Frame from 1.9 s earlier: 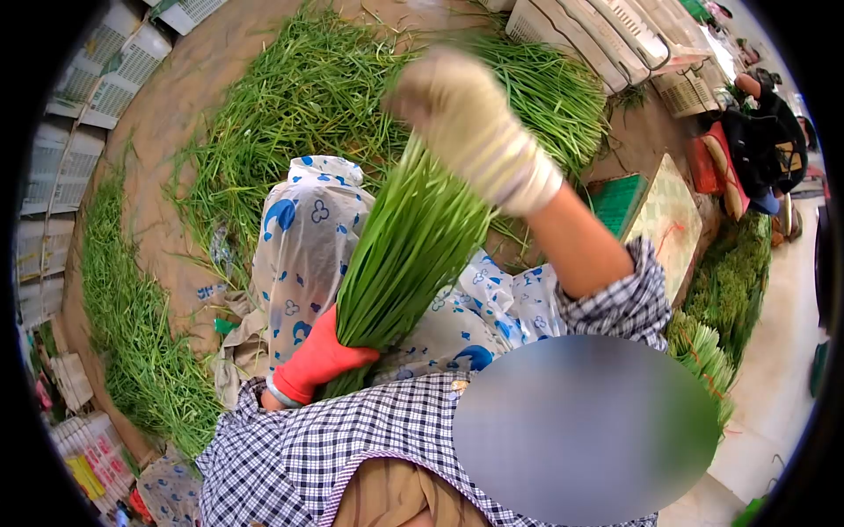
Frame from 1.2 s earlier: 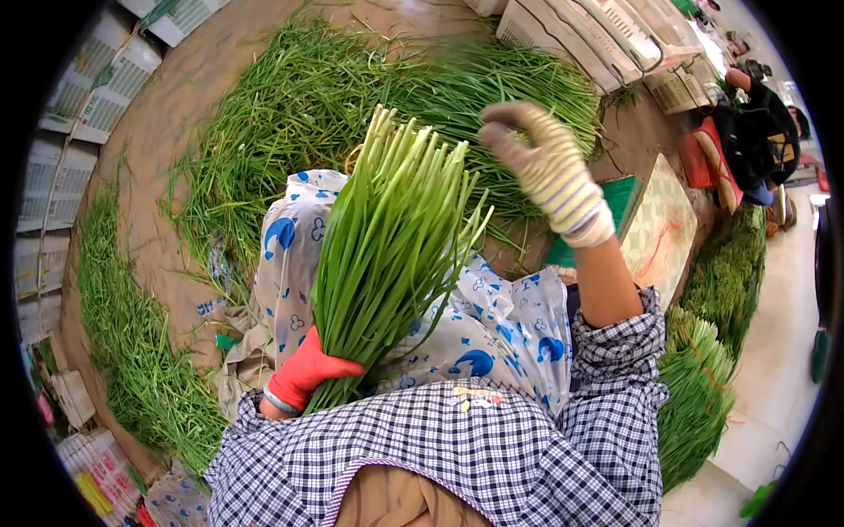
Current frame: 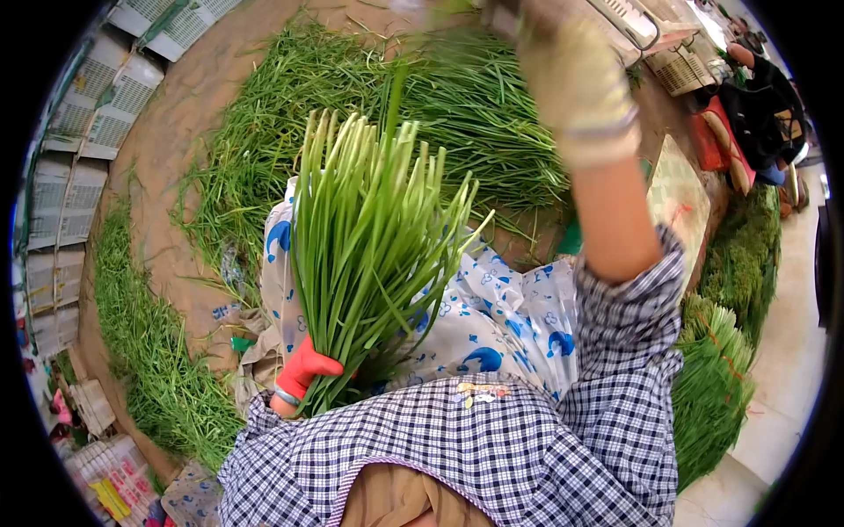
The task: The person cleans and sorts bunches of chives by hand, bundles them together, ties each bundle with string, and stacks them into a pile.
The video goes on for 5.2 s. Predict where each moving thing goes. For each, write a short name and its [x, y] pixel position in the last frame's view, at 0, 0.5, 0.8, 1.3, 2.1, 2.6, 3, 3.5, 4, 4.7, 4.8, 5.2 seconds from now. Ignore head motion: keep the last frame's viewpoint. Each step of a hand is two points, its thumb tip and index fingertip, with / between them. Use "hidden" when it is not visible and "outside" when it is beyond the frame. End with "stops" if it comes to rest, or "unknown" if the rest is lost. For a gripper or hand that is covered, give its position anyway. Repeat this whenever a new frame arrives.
bunch of green chives: [369, 250] [342, 247] [344, 246] [342, 243] [356, 247] [356, 286] [365, 281] [358, 294] [584, 83] [314, 345] [374, 322] [425, 318]
left hand: [343, 369]/[358, 330] [315, 375]/[349, 346] [310, 375]/[348, 346] [308, 377]/[348, 350] [343, 376]/[356, 326] [282, 286]/[243, 210] [394, 205]/[393, 150] [404, 209]/[404, 150] unknown
right hand: outside [389, 189]/[413, 161] [419, 24]/[431, 15] [401, 99]/[404, 94] [472, 201]/[423, 190] [402, 198]/[389, 176] [421, 198]/[412, 178] [401, 190]/[404, 178] [710, 19]/outside [434, 190]/[394, 161] [458, 225]/[431, 193] [506, 247]/[474, 214]

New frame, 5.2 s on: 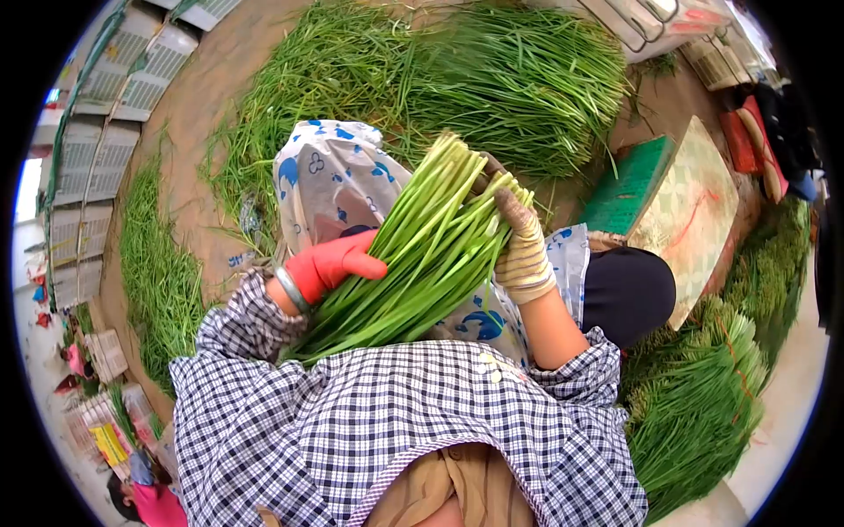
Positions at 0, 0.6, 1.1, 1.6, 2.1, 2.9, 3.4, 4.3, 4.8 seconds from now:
bunch of green chives: [415, 257] [407, 244] [397, 257] [404, 239] [432, 250] [445, 265] [387, 293] [648, 187] [809, 295]
left hand: [393, 268]/[436, 234] [358, 261]/[405, 241] [362, 270]/[405, 233] [357, 267]/[403, 240] [398, 284]/[434, 243] [427, 314]/[460, 285] [406, 230]/[431, 201] [307, 171]/[324, 137] [364, 149]/[379, 112]
right hand: [504, 187]/[478, 158] [447, 112]/[446, 67] [358, 159]/[364, 134] [460, 78]/[425, 45] [497, 167]/[465, 129] [521, 220]/[445, 151] [482, 199]/[459, 144] unknown

